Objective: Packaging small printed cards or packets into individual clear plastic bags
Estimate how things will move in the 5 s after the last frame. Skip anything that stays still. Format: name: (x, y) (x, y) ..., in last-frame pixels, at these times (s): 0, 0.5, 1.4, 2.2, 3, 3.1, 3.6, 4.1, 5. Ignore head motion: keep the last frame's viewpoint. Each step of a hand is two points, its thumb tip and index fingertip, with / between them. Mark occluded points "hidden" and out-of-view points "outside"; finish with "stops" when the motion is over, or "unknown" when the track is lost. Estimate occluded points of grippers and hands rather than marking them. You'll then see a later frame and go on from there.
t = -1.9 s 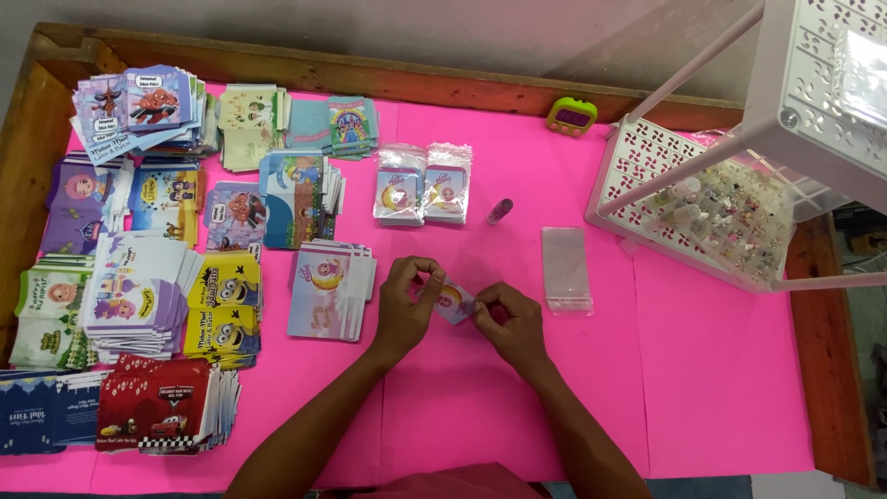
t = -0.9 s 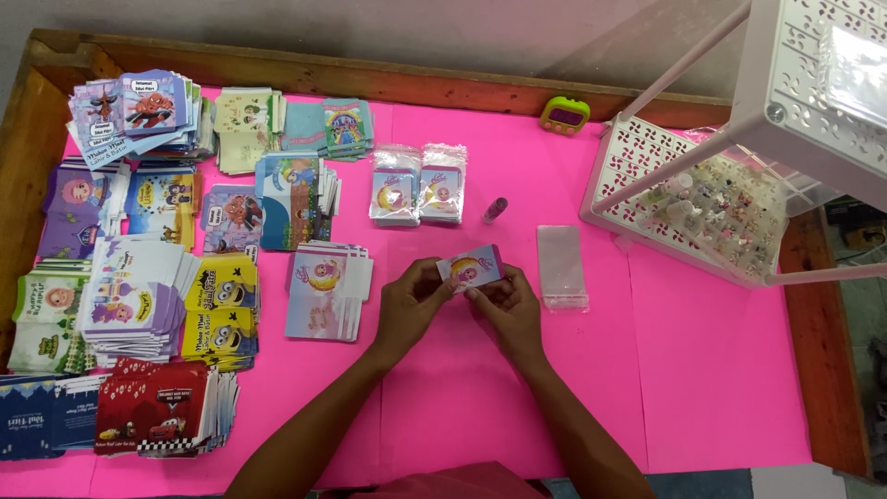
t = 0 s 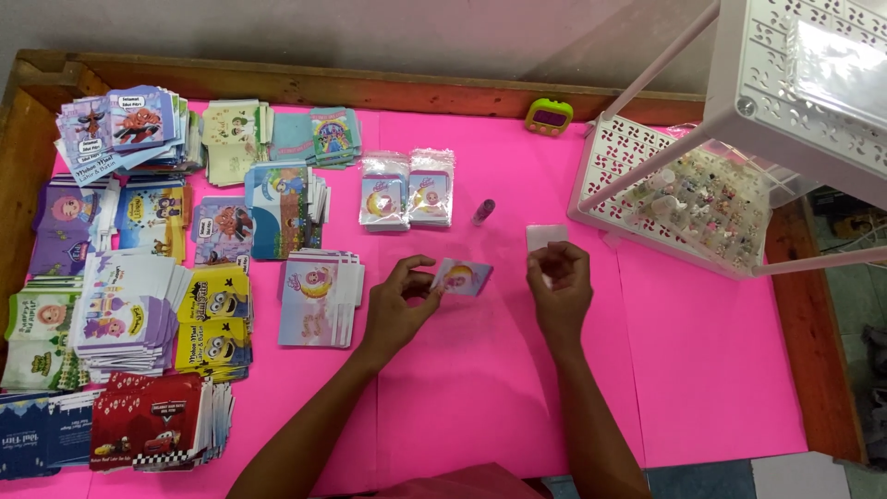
clear plastic bag: (547, 252) (549, 257) (451, 284) (433, 266) (432, 260) (432, 260) (419, 258) (437, 263) (460, 279)
left hand: (441, 291)/(432, 263) (452, 301)/(454, 283) (463, 302)/(461, 282) (423, 268)/(427, 253) (421, 265)/(427, 254) (422, 266)/(429, 254) (448, 282)/(446, 260) (444, 278)/(437, 259) (447, 285)/(446, 277)
right hand: (531, 263)/(556, 247) (538, 264)/(547, 262) (459, 297)/(459, 288) (462, 296)/(477, 274) (489, 279)/(494, 266) (484, 281)/(489, 268) (478, 288)/(489, 268) stops

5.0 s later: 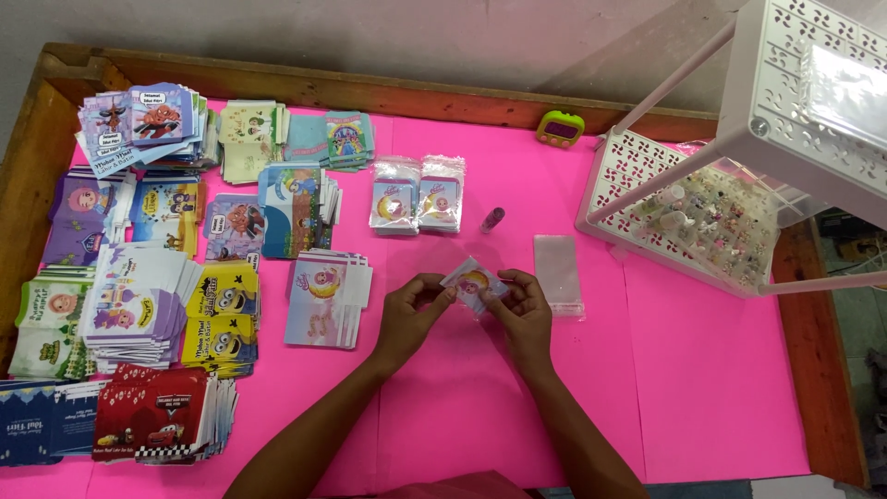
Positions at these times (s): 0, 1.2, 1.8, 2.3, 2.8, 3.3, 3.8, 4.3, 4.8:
small folded moon-print envelope: (473, 287) (467, 278) (464, 277) (462, 278) (463, 278) (464, 277) (448, 279) (469, 290) (467, 293)
left hand: (454, 292)/(453, 283) (445, 284)/(449, 282) (443, 286)/(447, 283) (455, 297)/(451, 300) (452, 294)/(450, 293) (456, 297)/(453, 292) (437, 284)/(435, 276) (470, 307)/(463, 290) (451, 292)/(450, 290)
right hand: (482, 297)/(500, 274) (477, 298)/(495, 273) (479, 302)/(494, 273) (477, 305)/(496, 273) (474, 301)/(495, 274) (479, 300)/(501, 274) (511, 286)/(505, 271) (477, 297)/(478, 296) (483, 295)/(488, 280)

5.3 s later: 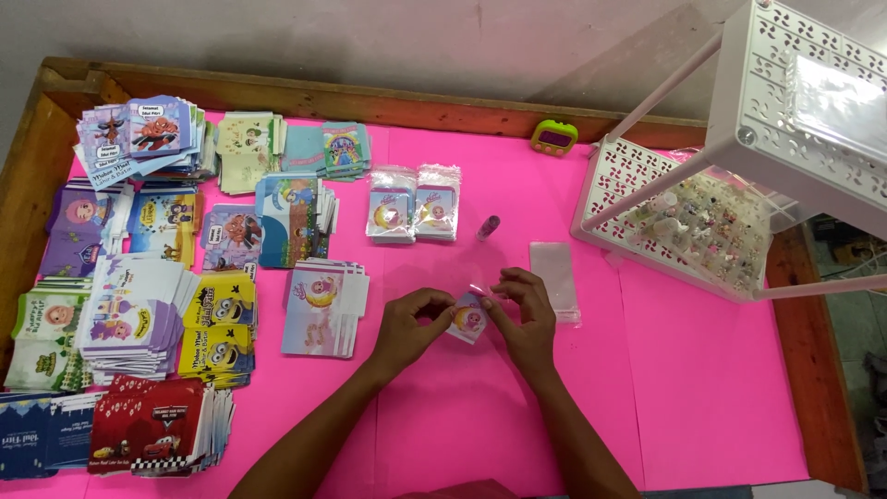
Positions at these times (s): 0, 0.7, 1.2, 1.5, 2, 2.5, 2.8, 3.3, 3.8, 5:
small folded moon-print envelope: (467, 319) (468, 319) (468, 319) (467, 320) (468, 298) (469, 287) (471, 286) (464, 274) (461, 270) (465, 258)
clear plastic bag: (473, 309) (475, 310) (474, 310) (474, 311) (468, 287) (469, 277) (471, 277) (464, 265) (460, 259) (468, 246)
left hand: (453, 308)/(455, 302) (449, 307)/(453, 302) (450, 309)/(454, 303) (449, 309)/(454, 302) (450, 301)/(450, 295) (449, 302)/(449, 292) (456, 310)/(454, 293) (448, 302)/(441, 279) (446, 297)/(441, 281) (431, 292)/(429, 281)
right hand: (486, 300)/(495, 287) (511, 289)/(509, 284) (512, 290)/(509, 285) (513, 289)/(511, 284) (481, 298)/(486, 286) (468, 309)/(483, 283) (462, 312)/(478, 284) (481, 302)/(494, 280) (481, 296)/(488, 279) (475, 292)/(480, 278)

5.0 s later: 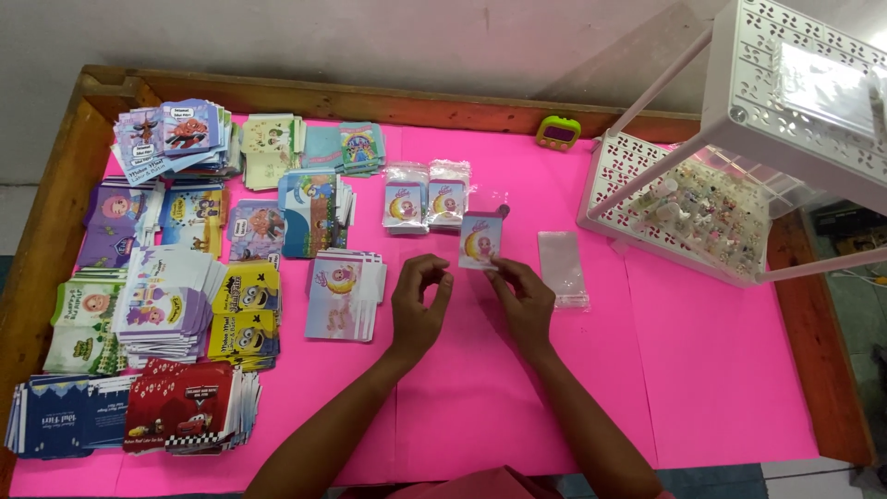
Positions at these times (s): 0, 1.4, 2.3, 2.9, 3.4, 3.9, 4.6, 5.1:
small folded moon-print envelope: (480, 241) (444, 202) stops
clear plastic bag: (482, 230) (445, 195) stops
unfolded moon-print card with white back: (342, 298) (342, 298) (342, 298) (342, 298) (351, 297) (347, 292) (458, 294) (462, 295)
left hand: (448, 274)/(446, 263) (453, 283)/(460, 276) (434, 270)/(437, 261) (345, 268)/(347, 250) (360, 263)/(359, 252) (353, 250)/(359, 247) (478, 331)/(477, 328) (477, 336)/(486, 314)
right hand: (490, 274)/(494, 260) (448, 237)/(452, 214) (460, 302)/(465, 280) (466, 302)/(472, 282) (467, 304)/(473, 282) (467, 303)/(473, 281) (509, 274)/(508, 263) (487, 216)/(497, 210)

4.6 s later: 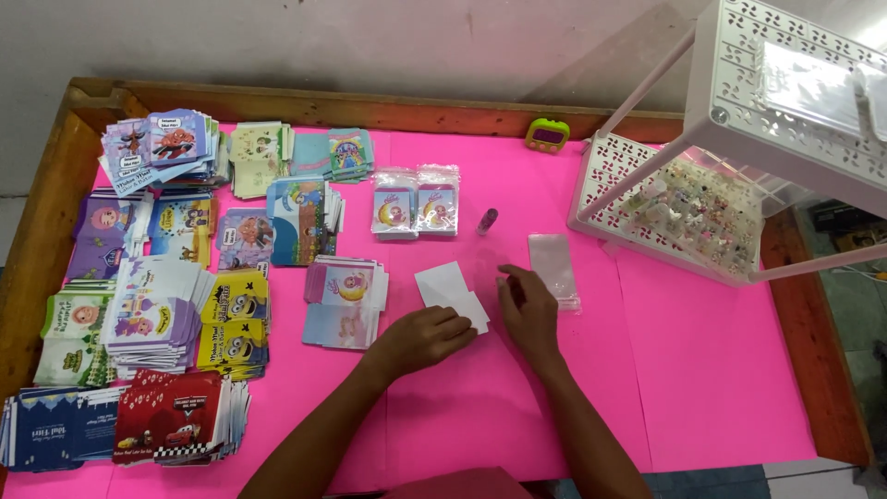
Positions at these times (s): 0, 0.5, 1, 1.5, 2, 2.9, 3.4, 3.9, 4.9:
purple glue stick: (486, 220) (489, 218) (500, 299) (495, 293) (495, 295) (496, 294) (496, 296) (496, 300) (499, 303)
left hand: (470, 336)/(468, 334) (470, 341)/(479, 319) (454, 309)/(465, 293) (452, 312)/(468, 297) (453, 312)/(468, 297) (457, 307)/(467, 295) (454, 307)/(466, 293) (455, 303)/(463, 290) (451, 296)/(455, 278)
right hand: (501, 279)/(500, 267) (478, 221)/(488, 214) (486, 298)/(493, 286) (481, 291)/(492, 275) (481, 291)/(491, 275) (483, 291)/(491, 278) (485, 292)/(491, 281) (485, 297)/(494, 291) (488, 303)/(496, 297)

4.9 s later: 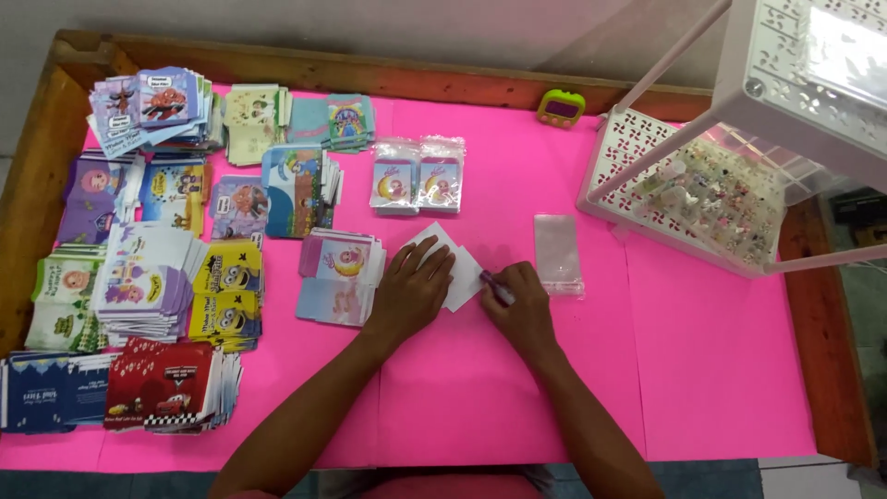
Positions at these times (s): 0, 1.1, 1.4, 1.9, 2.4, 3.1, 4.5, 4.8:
purple glue stick: (498, 287) (466, 310) (481, 277) (477, 270) (478, 297) (482, 294) (488, 293) (464, 315)
left hand: (449, 277)/(454, 259) (444, 278)/(449, 263) (446, 280)/(450, 269) (444, 278)/(446, 271) (445, 280)/(446, 271) (445, 284)/(447, 273) stops
right hand: (487, 286)/(495, 281) (454, 310)/(462, 307) (470, 273)/(477, 271) (466, 268)/(474, 264) (467, 299)/(477, 294) (472, 297)/(480, 289) (475, 292)/(487, 287) (449, 317)/(460, 310)

